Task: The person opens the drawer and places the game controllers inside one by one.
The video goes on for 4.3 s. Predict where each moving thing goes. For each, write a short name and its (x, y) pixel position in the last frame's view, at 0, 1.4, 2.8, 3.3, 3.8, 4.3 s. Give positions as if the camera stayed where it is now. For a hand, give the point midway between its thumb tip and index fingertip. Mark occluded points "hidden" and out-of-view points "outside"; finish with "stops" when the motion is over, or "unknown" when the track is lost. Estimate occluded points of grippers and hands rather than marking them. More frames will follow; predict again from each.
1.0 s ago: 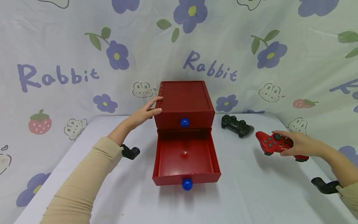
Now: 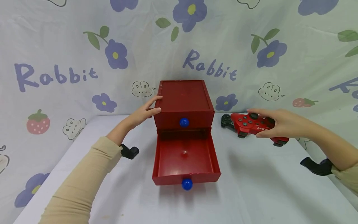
red game controller: (258, 126) (196, 135) (185, 158) (185, 159) (187, 156) (187, 156)
right hand: (247, 125) (183, 135) (171, 159) (174, 155) (187, 142) (184, 190)

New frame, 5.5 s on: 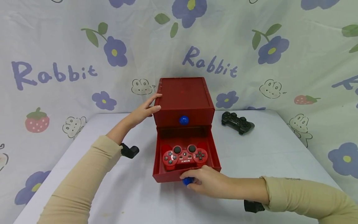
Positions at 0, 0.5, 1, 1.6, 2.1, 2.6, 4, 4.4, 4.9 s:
red drawer with blue knob: (187, 175) (187, 162) (185, 157) (184, 144) (184, 135) stops
right hand: (177, 185) (177, 171) (176, 165) (176, 151) (175, 140) (175, 138) (174, 150) (174, 151) (174, 159)

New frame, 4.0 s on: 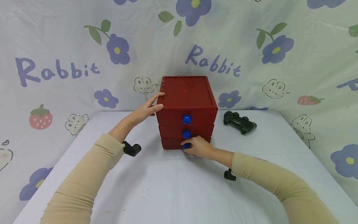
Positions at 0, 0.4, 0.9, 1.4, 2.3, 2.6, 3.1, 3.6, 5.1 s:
red drawer with blue knob: (186, 143) (186, 144) (186, 151) (187, 158) (186, 171) (186, 178) (187, 186) stops
right hand: (177, 149) (176, 150) (176, 158) (176, 166) (176, 181) (176, 188) (177, 197) (178, 200) (235, 99)

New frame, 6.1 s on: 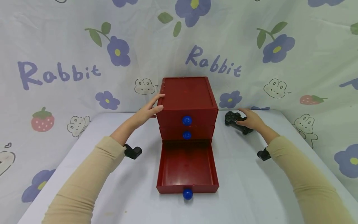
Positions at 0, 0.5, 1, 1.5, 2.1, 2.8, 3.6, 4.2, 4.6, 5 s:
black game controller: (239, 121) (239, 121) (239, 121) (241, 119) (245, 122) (243, 131) (230, 146) (211, 155) (201, 156) (193, 158)
right hand: (233, 116) (235, 119) (235, 121) (238, 119) (242, 123) (240, 132) (226, 147) (208, 155) (198, 158) (190, 160)

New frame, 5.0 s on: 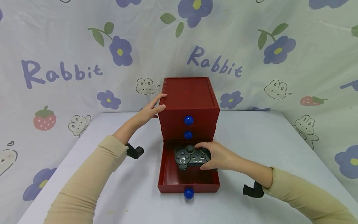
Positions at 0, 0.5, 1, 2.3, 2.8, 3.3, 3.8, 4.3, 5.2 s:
black game controller: (195, 157) (188, 159) (187, 162) stops
red drawer with blue knob: (189, 187) (189, 187) (189, 187) (189, 187) (189, 187) (189, 187) (189, 187) (189, 182) (191, 170)
right hand: (191, 159) (184, 162) (182, 164) (182, 160) (184, 189) (181, 203) (179, 200) (180, 193) (182, 178)

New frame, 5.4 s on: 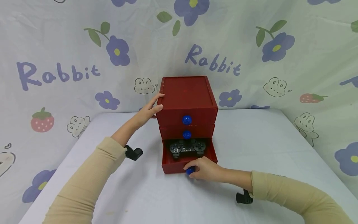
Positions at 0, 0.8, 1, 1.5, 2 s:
red drawer with blue knob: (190, 167) (187, 155) (187, 152) (187, 147) (187, 144)
right hand: (181, 175) (178, 162) (178, 159) (177, 153) (178, 150)

